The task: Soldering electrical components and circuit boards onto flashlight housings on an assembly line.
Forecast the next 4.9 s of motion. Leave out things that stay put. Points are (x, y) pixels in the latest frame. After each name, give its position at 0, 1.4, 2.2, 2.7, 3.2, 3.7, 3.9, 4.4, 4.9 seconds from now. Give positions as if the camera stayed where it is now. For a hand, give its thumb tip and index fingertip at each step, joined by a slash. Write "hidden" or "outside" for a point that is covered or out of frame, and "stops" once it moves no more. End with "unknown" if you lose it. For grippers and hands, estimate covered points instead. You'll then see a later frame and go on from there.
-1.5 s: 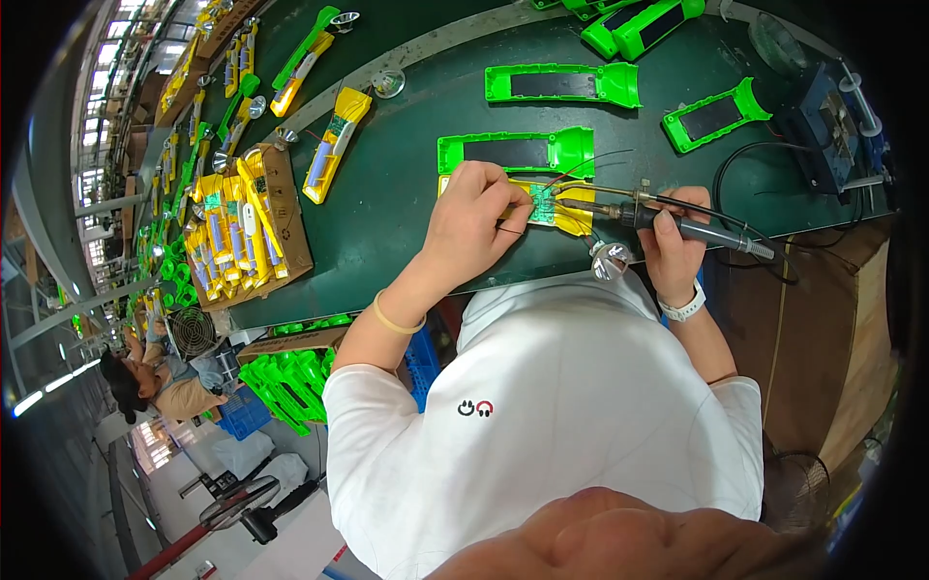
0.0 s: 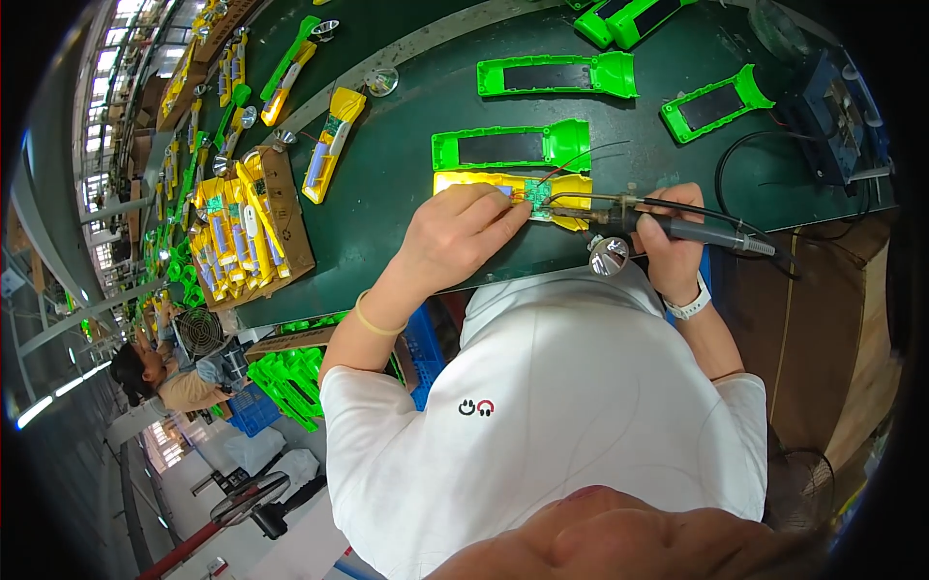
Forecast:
soldering iron with solder feeder: (671, 228) (686, 163) (671, 181) (650, 141) (646, 137) (651, 140) (645, 143) (604, 156) (584, 177)
yellow flashlight housing with battery and circuit board: (515, 197) (484, 192) (482, 196) (478, 198) (482, 205) (479, 208) (463, 214) stops
green housing cover with solar panel: (511, 146) (516, 151) (517, 158) (512, 158) (516, 166) (510, 167) (501, 165) (501, 165) (492, 165)
left hand: (501, 226)/(520, 209) (530, 169)/(531, 162) (527, 180)/(529, 173) (531, 176)/(531, 170) (538, 182)/(539, 176) (536, 185)/(535, 179) (502, 189)/(500, 180) (451, 174)/(450, 167) (447, 180)/(451, 172)
right hand: (639, 220)/(658, 204) (675, 149)/(688, 140) (627, 183)/(646, 165) (631, 140)/(642, 117) (635, 134)/(643, 114) (633, 137)/(643, 115) (629, 142)/(642, 119) (572, 162)/(596, 141) (544, 181)/(568, 164)

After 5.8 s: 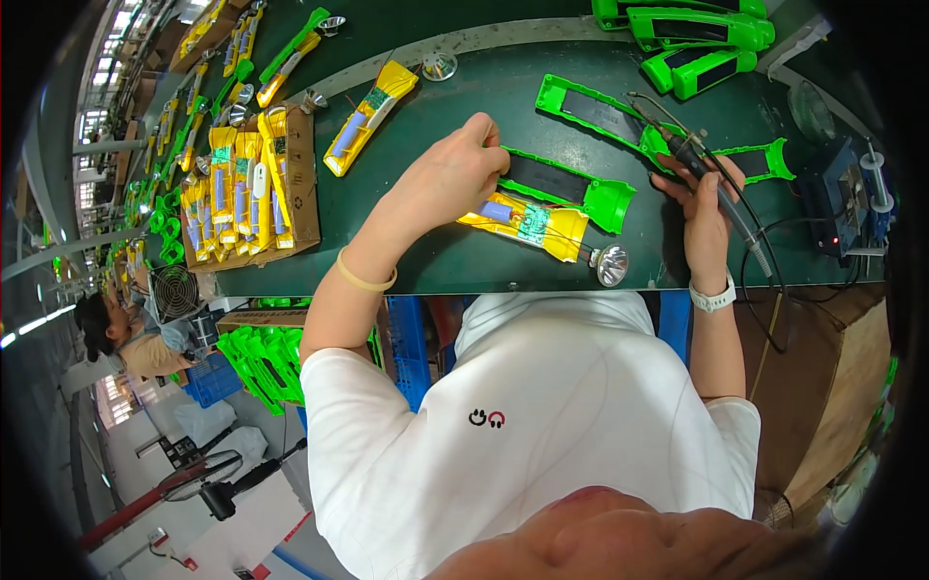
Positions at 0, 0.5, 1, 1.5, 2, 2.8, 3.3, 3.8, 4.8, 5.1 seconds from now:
soldering iron with solder feeder: (704, 174) (703, 176) (706, 180) (703, 192) (700, 187) (737, 201) (712, 223) (698, 219) (710, 242) (699, 240)
yellow flashlight housing with battery and circuit board: (515, 219) (515, 219) (510, 169) outside outside stops
green housing cover with solar panel: (555, 181) (548, 182) (522, 152) outside outside stops
green housing cover with solar panel: (605, 119) (605, 122) (610, 125) (603, 128) (602, 128) (567, 136) stops
yellow flashlight housing with battery and circuit board: hidden hidden outside outside outside (556, 177) (562, 184) stops
left hand: (489, 180)/(496, 172) (497, 153)/(508, 137) (475, 182)/(465, 139) outside outside (511, 188)/(521, 138) (567, 191)/(571, 183) (558, 190)/(559, 183) (526, 200)/(545, 182) (547, 197)/(568, 175)
right hand: (711, 174)/(708, 154) (715, 181)/(710, 159) (717, 187)/(710, 164) (712, 210)/(706, 184) (706, 199)/(698, 177) (747, 207)/(744, 188) (708, 207)/(716, 204) (666, 208)/(683, 202) (701, 227)/(708, 222) (688, 225)/(698, 222)

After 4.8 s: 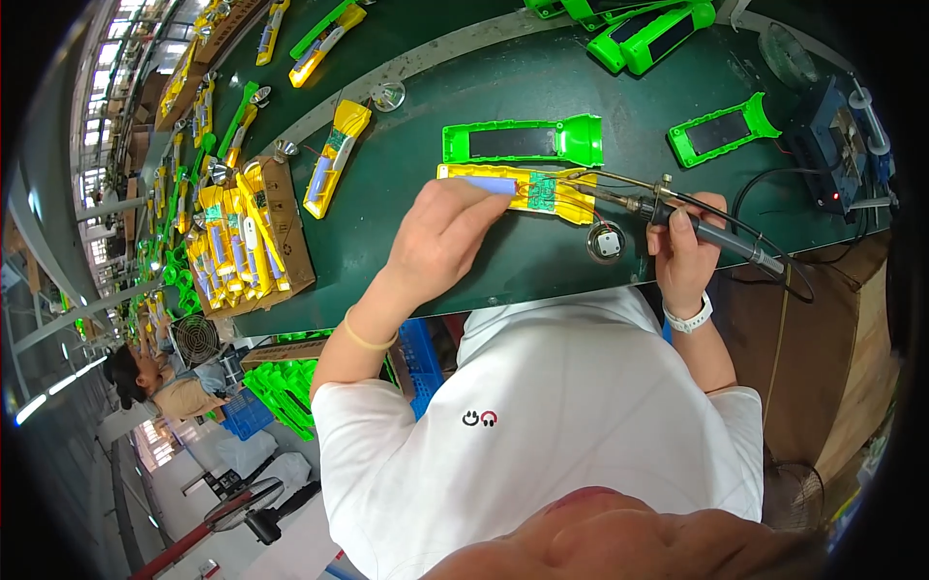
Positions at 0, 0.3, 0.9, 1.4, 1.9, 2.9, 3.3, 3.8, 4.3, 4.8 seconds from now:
soldering iron with solder feeder: (690, 226) (678, 226) (680, 230) (668, 227) (718, 227) (706, 180) (685, 166) (685, 164) (696, 152) (685, 134)
yellow flashlight housing with battery and circuit board: (520, 190) (521, 191) (522, 190) (521, 188) (524, 190) (491, 189) stops
left hand: (487, 217)/(497, 198) (508, 210)/(519, 187) (502, 210)/(526, 196) (498, 215)/(528, 202) (521, 213)/(537, 194) (537, 167)/(539, 159) (542, 165)/(542, 159) stops
right hand: (676, 213)/(687, 204) (661, 213)/(675, 206) (662, 215)/(676, 211) (642, 219)/(660, 208) (723, 221)/(720, 204) (685, 169)/(697, 160) (651, 163)/(667, 150) (651, 160)/(666, 148) (675, 142)/(682, 129) (664, 123)/(669, 111)

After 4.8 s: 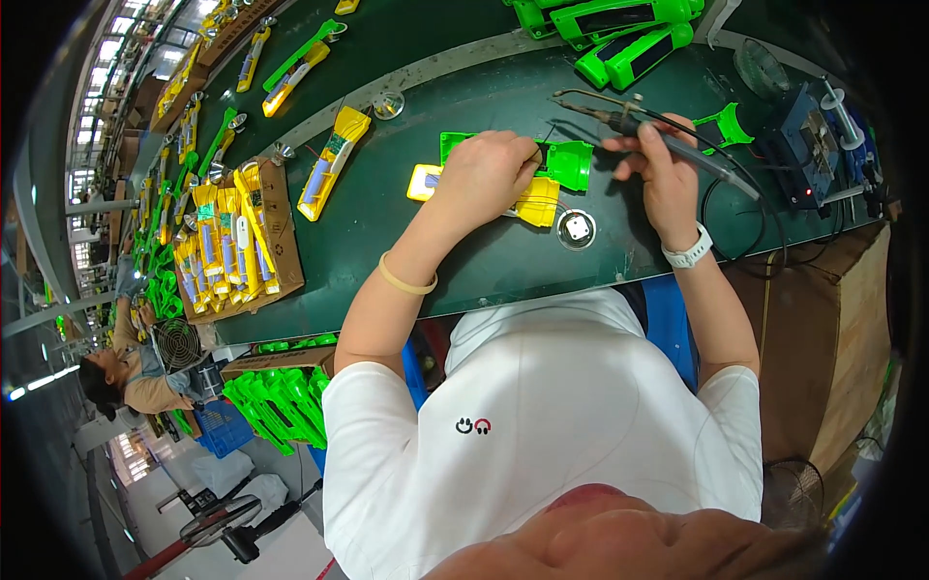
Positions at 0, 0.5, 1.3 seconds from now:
soldering iron with solder feeder: (665, 141) (666, 170) (646, 134)
right hand: (646, 130)/(650, 121) (635, 164)/(651, 154) (617, 126)/(626, 112)

